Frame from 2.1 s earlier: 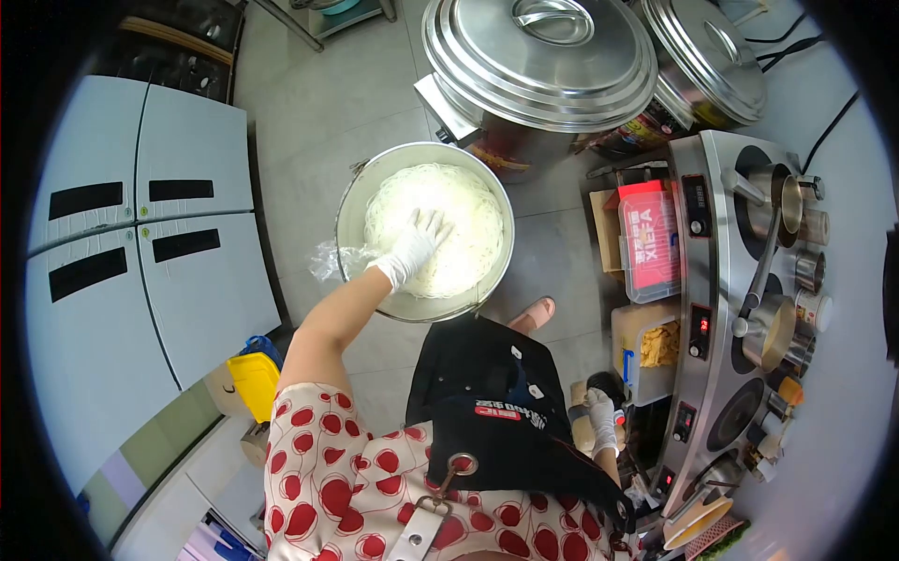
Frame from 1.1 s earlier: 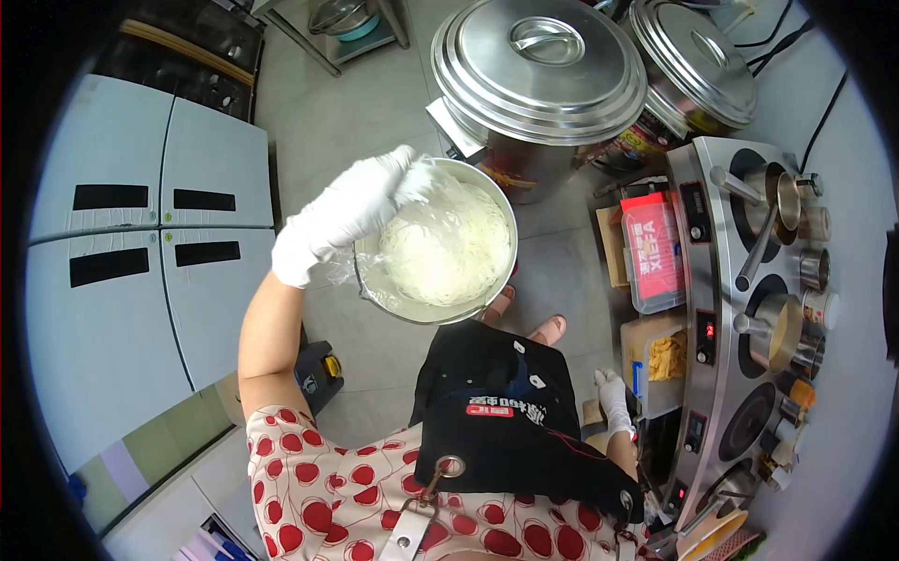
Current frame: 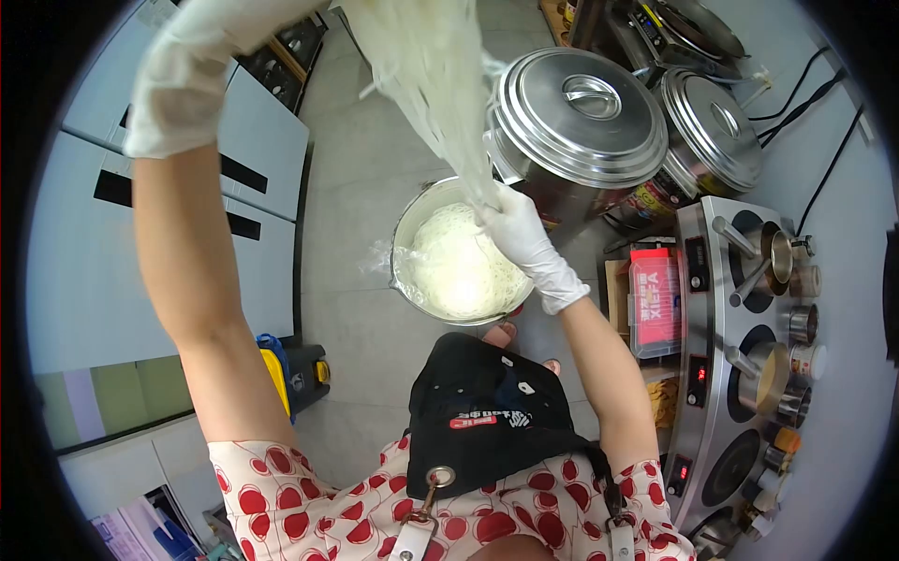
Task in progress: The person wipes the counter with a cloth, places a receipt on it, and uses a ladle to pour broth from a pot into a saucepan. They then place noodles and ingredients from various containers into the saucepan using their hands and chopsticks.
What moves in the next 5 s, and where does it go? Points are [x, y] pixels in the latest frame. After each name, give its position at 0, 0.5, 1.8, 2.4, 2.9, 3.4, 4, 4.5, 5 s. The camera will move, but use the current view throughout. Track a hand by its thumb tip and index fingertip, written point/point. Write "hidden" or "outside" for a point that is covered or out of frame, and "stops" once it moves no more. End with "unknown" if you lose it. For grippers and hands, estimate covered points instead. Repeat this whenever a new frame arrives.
bunch of white rice noodles: [428, 77] [487, 223] [511, 57] outside [468, 11] [709, 128] [867, 432] [858, 418] [786, 378]
left hand: outside [495, 198]/[507, 203] [617, 16]/outside unknown
right hand: [471, 208]/[473, 194] [493, 216]/[501, 217] [478, 246]/[571, 161] [442, 230]/[497, 149] [513, 151]/[500, 158] [837, 192]/[798, 177] unknown

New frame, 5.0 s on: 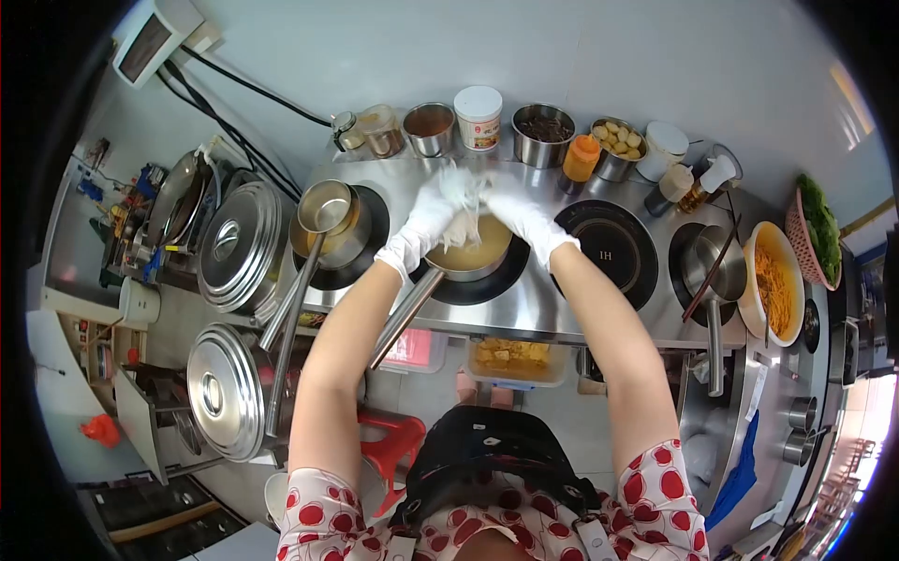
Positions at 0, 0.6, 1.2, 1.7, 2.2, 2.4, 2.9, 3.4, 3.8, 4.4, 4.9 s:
bunch of white rice noodles: [461, 203] [464, 235] stops
pair of long brown chopsticks: [712, 269] [712, 269] [712, 269] [743, 217] [692, 178] [699, 186] [551, 246] [625, 129] [621, 125] [611, 128] [624, 120]
yellow fried tofu puff: hidden hidden hidden hidden hidden [636, 128] [447, 212] stops
left hand: [474, 200]/[465, 181] [424, 232]/[424, 215] [463, 290]/[461, 280] [476, 297]/[473, 290] [455, 308]/[454, 301] [448, 305]/[445, 296] [402, 314]/[396, 307] [378, 312]/[376, 302] [376, 308]/[375, 298] [385, 301]/[382, 293] [385, 301]/[382, 292]
right hand: [474, 188]/[469, 190] [644, 297]/[643, 286] [714, 276]/[711, 263] [742, 215]/[742, 202] [682, 167]/[681, 163] [699, 182]/[697, 176] [541, 255]/[537, 237] [605, 121]/[604, 117] [600, 116]/[600, 115] [586, 121]/[586, 120] [615, 112]/[614, 112]

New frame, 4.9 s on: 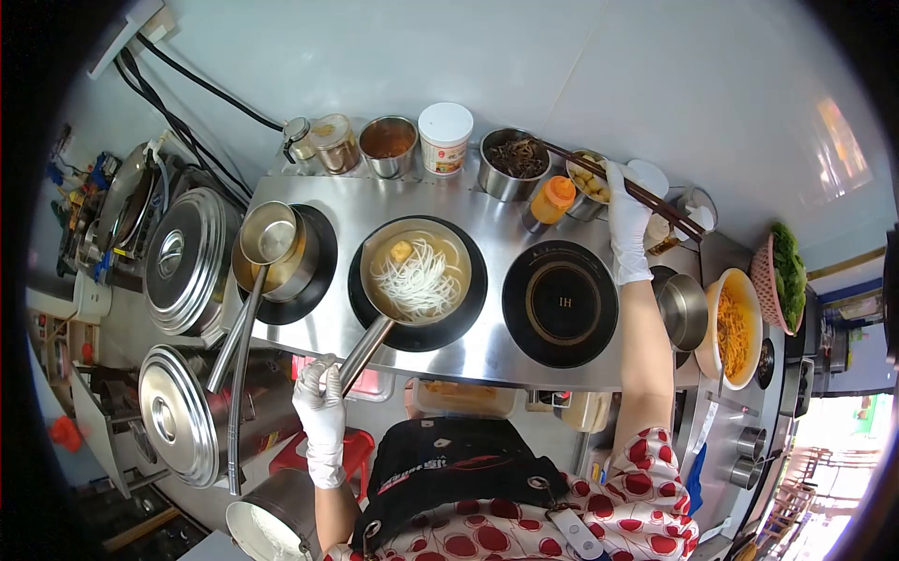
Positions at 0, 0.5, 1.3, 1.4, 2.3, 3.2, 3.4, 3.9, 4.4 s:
pair of long brown chopsticks: [615, 180] [625, 180] [557, 270] [530, 288] [494, 411] [618, 399] stops
pinch of dark mushroom strips: [525, 143] [528, 140] [436, 196] [409, 228] hidden hidden hidden hidden hidden
metal serving spoon: [726, 361] [726, 361] [726, 361] [726, 361] [726, 361] [734, 348] [742, 358] [746, 372] [751, 361]
left hand: [334, 370]/[330, 361] [333, 372]/[330, 362] [323, 373]/[318, 363] [321, 374]/[317, 364] [472, 345]/[489, 353] [614, 351]/[629, 349] [615, 347]/[629, 345] [614, 351]/[627, 347] [606, 351]/[621, 347]
right hand: [607, 169]/[606, 167] [621, 174]/[623, 168] [586, 274]/[576, 268] [530, 281]/[523, 275] [665, 430]/[675, 411] [728, 368]/[732, 361] [740, 376]/[740, 373] [755, 368]/[747, 367] [772, 374]/[764, 371]

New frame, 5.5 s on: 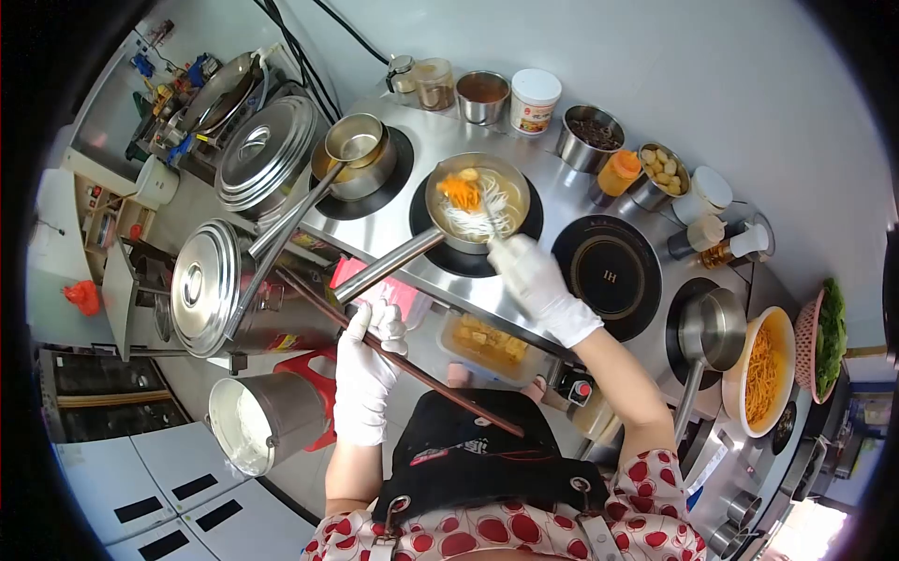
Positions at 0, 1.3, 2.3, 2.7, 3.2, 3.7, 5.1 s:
pair of long brown chopsticks: [393, 358] [591, 362] [586, 307] [583, 311] [572, 292] [519, 268] [495, 242]
metal serving spoon: [485, 217] [747, 395] stops
left hand: [361, 303]/[377, 301] [575, 291]/[588, 295] [452, 304]/[463, 311] [457, 306]/[458, 305] [448, 305]/[452, 309] [331, 292]/[321, 277] [371, 284]/[357, 268]
right hand: [504, 259]/[502, 242] [738, 436]/[739, 428] [667, 354]/[636, 330] [653, 363]/[634, 338] [613, 330]/[611, 312] [520, 270]/[518, 263] [490, 244]/[487, 235]

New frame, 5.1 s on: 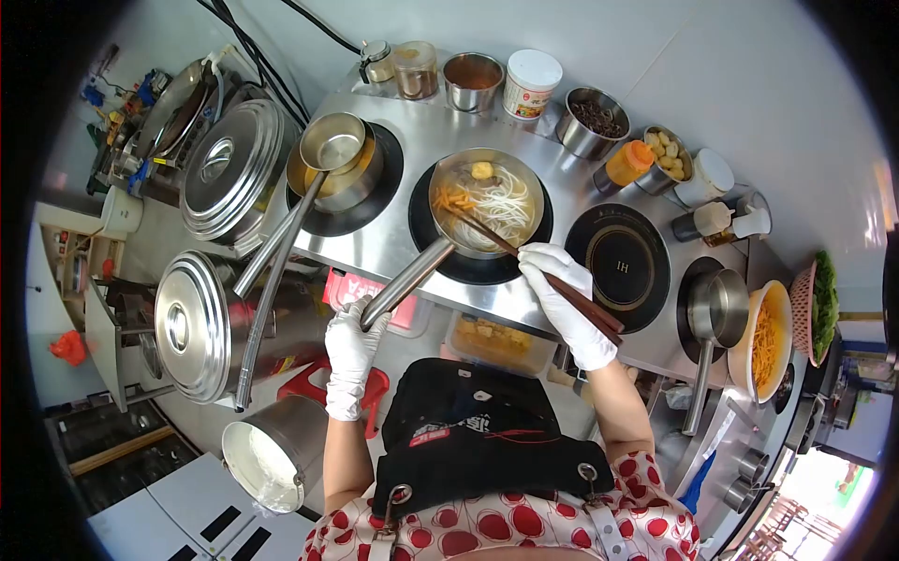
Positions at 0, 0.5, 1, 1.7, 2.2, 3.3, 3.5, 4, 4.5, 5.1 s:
pair of long brown chopsticks: [537, 269] [575, 272] [606, 289] [600, 358] [595, 363] [598, 349] [604, 341] [526, 272] [540, 271] [600, 279]
left hand: [388, 315]/[368, 300] [387, 315]/[369, 299] [388, 317]/[370, 299] [481, 317]/[468, 294] [538, 363]/[520, 343] [515, 367]/[501, 352] [481, 366]/[468, 351] [399, 343]/[383, 327] [385, 340]/[371, 325] [370, 342]/[355, 324]
right hand: [531, 271]/[528, 261] [562, 269]/[563, 261] [598, 288]/[596, 281] [589, 367]/[591, 353] [588, 378]/[586, 369] [590, 363]/[591, 353] [595, 349]/[597, 338] [512, 278]/[513, 276] [528, 284]/[532, 282] [582, 271]/[582, 262]

